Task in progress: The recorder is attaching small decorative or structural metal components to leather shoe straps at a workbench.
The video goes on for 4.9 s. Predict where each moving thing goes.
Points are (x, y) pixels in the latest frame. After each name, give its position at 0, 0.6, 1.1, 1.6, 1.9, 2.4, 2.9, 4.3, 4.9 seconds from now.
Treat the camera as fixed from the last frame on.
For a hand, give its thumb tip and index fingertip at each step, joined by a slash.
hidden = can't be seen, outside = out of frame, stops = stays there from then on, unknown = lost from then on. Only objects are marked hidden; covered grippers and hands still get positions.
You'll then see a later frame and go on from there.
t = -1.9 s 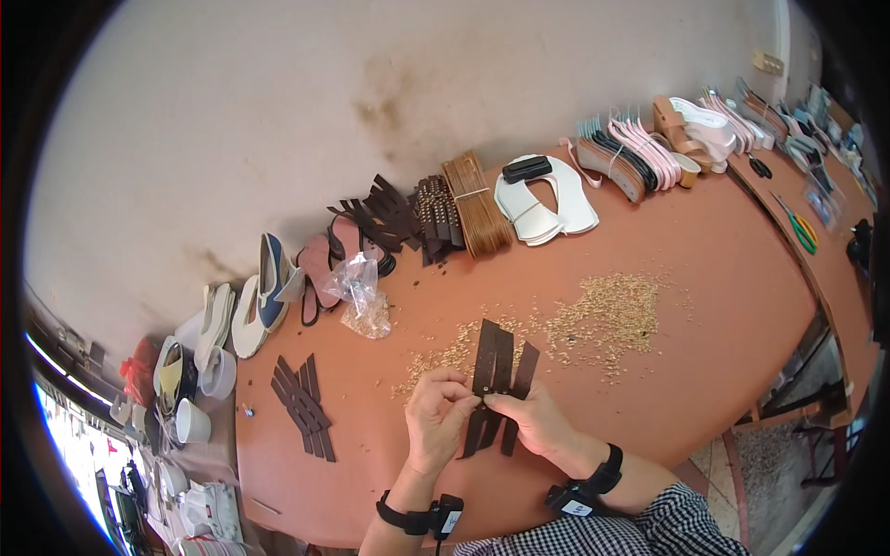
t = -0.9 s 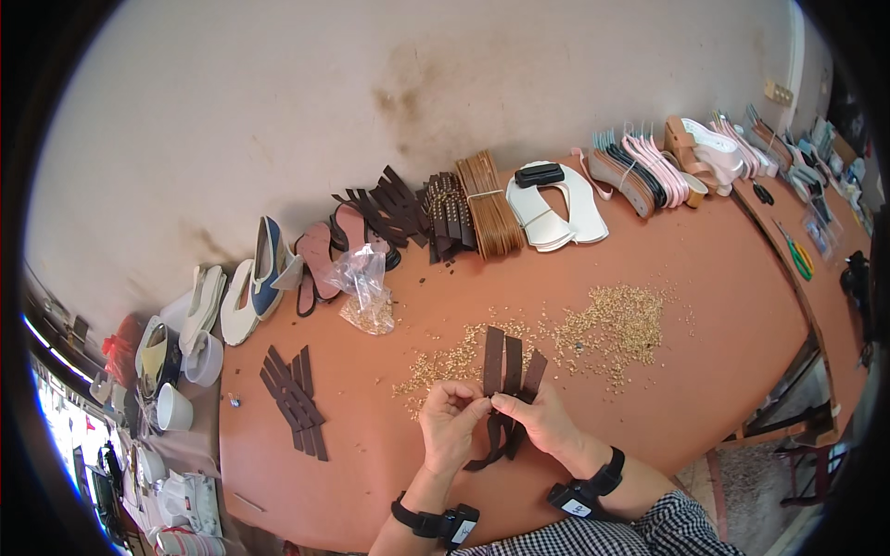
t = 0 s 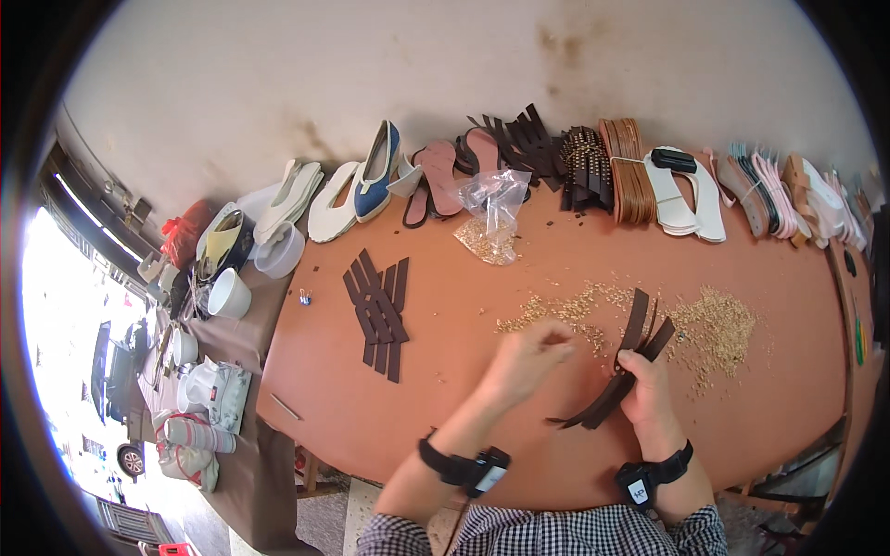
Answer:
dark brown slotted leather shoe strap: (629, 370) (612, 378) (598, 377) (600, 377) (600, 374) (597, 373) (599, 376) (588, 390) (589, 390)
left hand: (568, 346)/(568, 339) (438, 378)/(428, 377) (481, 370)/(478, 367) (580, 362)/(584, 360) (585, 364)/(583, 357) (580, 359)/(578, 358) (586, 364)/(578, 353) (576, 375)/(555, 364) (580, 376)/(562, 373)
right hand: (622, 354)/(626, 346) (611, 354)/(611, 349) (596, 362)/(594, 355) (596, 369)/(588, 357) (596, 369)/(590, 355) (596, 368)/(592, 353) (597, 370)/(595, 354) (587, 384)/(583, 374) (593, 375)/(588, 366)

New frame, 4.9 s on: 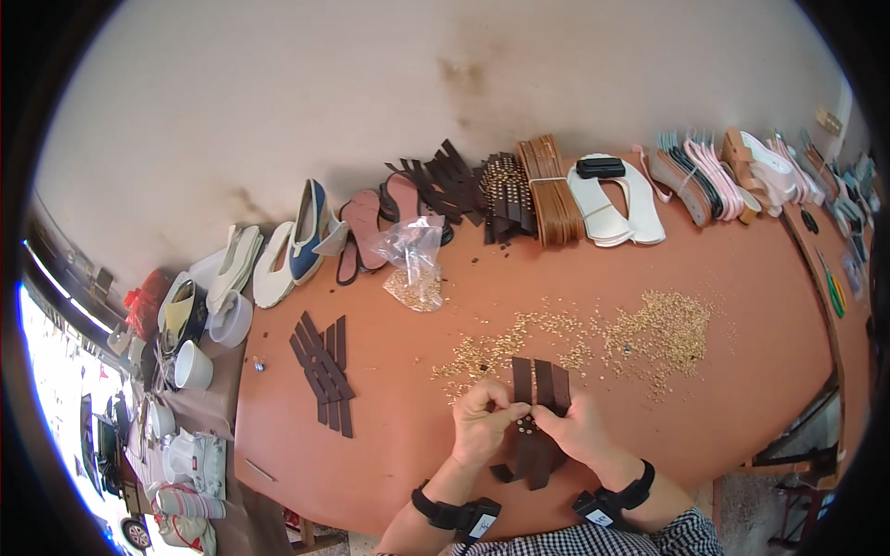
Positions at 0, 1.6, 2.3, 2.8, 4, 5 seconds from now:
dark brown slotted leather shoe strap: (534, 421) (549, 408) (558, 397) (555, 397) (551, 404) (550, 408)
left hand: (524, 408)/(502, 409) (410, 359)/(402, 357) (513, 373)/(514, 369) (501, 375)/(507, 368) (531, 397)/(530, 391) (532, 400)/(523, 394)
right hand: (534, 407)/(529, 398) (544, 387)/(542, 383) (561, 371)/(554, 369) (554, 376)/(551, 365) (551, 387)/(547, 379) (547, 394)/(539, 386)

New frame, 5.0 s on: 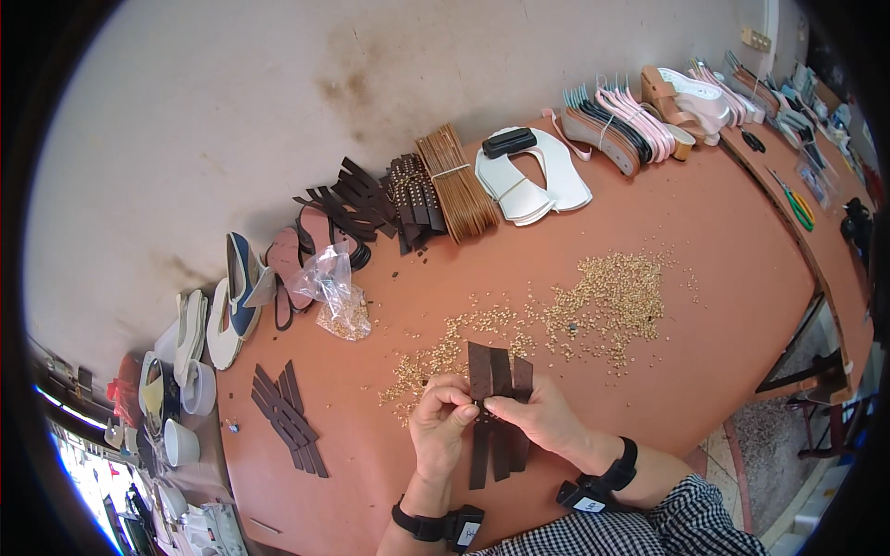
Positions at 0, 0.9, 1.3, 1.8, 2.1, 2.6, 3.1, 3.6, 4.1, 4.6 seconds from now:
left hand: (477, 408)/(466, 405) (480, 400)/(458, 404) (478, 395)/(457, 405) (479, 396)/(456, 403) (480, 399)/(456, 395) (477, 393)/(461, 397) (364, 385)/(357, 379) (362, 380)/(362, 383) (456, 402)/(451, 397) (475, 408)/(466, 404)
right hand: (489, 401)/(479, 393) (491, 397)/(484, 388) (492, 395)/(483, 384) (490, 395)/(481, 387) (493, 395)/(482, 385) (489, 399)/(483, 380) (496, 382)/(495, 375) (494, 380)/(492, 381) (489, 389)/(485, 385) (480, 402)/(476, 391)

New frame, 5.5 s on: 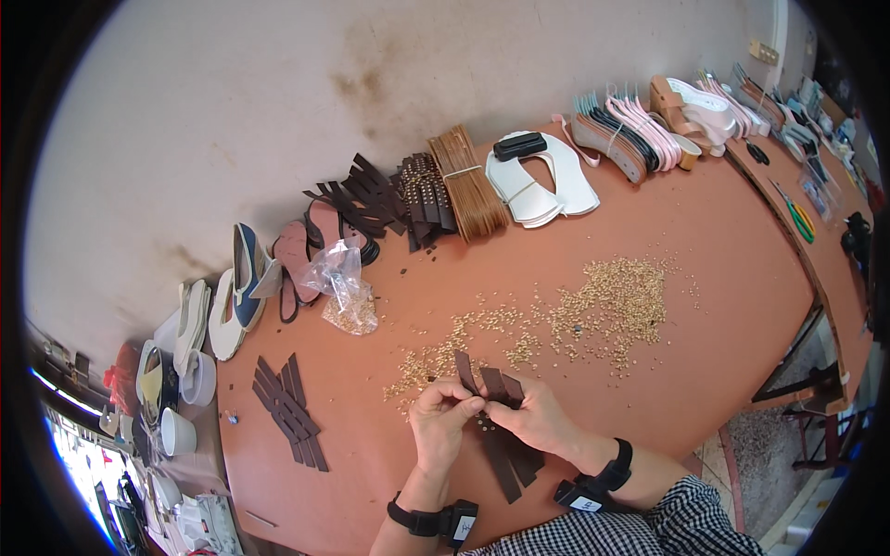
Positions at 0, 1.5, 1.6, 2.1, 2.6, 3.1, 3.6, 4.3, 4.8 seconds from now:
left hand: (480, 402)/(467, 398) (367, 378)/(362, 378) (369, 377)/(363, 378) (431, 379)/(431, 376) (480, 401)/(475, 396) (483, 403)/(478, 397) (479, 405)/(472, 401) (479, 398)/(472, 396) (483, 404)/(469, 398)
right hand: (485, 403)/(478, 390) (495, 391)/(495, 384) (498, 389)/(498, 383) (495, 387)/(495, 382) (496, 386)/(494, 381) (492, 393)/(493, 389) stops

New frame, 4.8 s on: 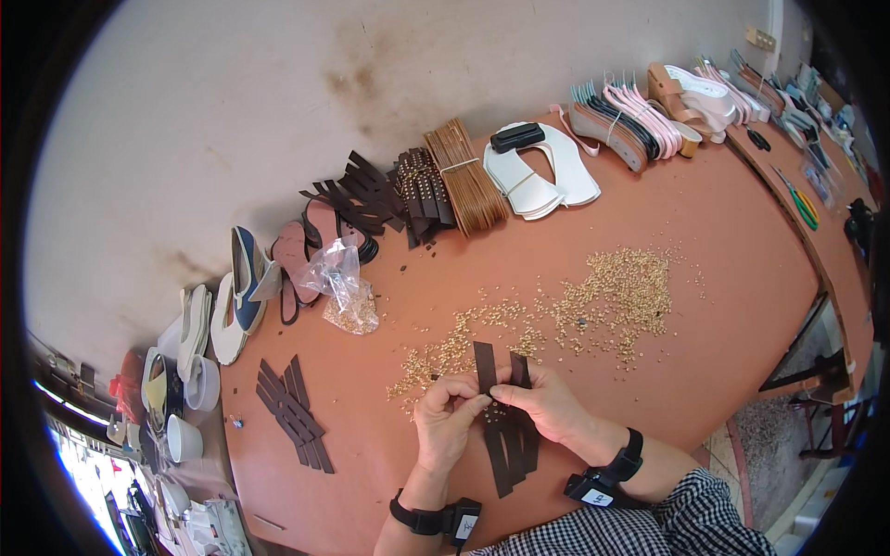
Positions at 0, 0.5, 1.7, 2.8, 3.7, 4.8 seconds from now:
left hand: (487, 401)/(473, 396) (484, 404)/(473, 403) (404, 367)/(402, 360) (409, 377)/(404, 376) (416, 374)/(407, 370) (480, 399)/(464, 391)
right hand: (495, 387)/(492, 390) (493, 392)/(495, 397) (502, 380)/(503, 372) (504, 376)/(498, 365) (501, 377)/(496, 368) (494, 391)/(490, 380)

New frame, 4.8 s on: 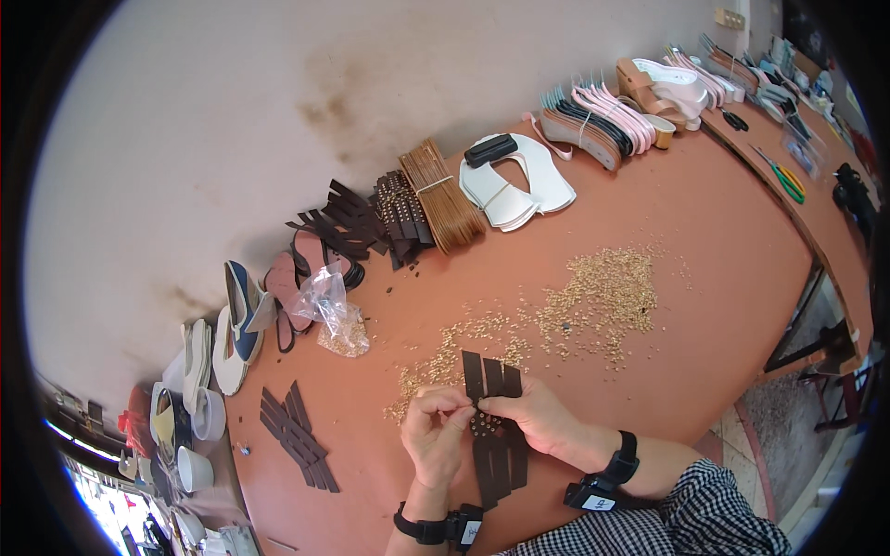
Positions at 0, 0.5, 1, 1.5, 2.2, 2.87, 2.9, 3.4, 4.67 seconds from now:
dark brown slotted leather shoe strap: (496, 423) (495, 423) (496, 420) (496, 417) (496, 423) (506, 416) (506, 416) (514, 406) (502, 421)
left hand: (470, 410)/(452, 403) (473, 405)/(461, 404) (475, 402)/(466, 402) (473, 403)/(464, 404) (470, 403)/(461, 402) (483, 396)/(472, 397) (484, 395)/(472, 396) (407, 396)/(401, 392) (440, 394)/(438, 393)
right hand: (483, 401)/(478, 391) (487, 404)/(478, 394) (488, 398)/(477, 393) (489, 390)/(477, 383) (486, 395)/(470, 389) (494, 396)/(485, 389) (495, 395)/(486, 388) (500, 379)/(499, 370) (487, 397)/(485, 390)

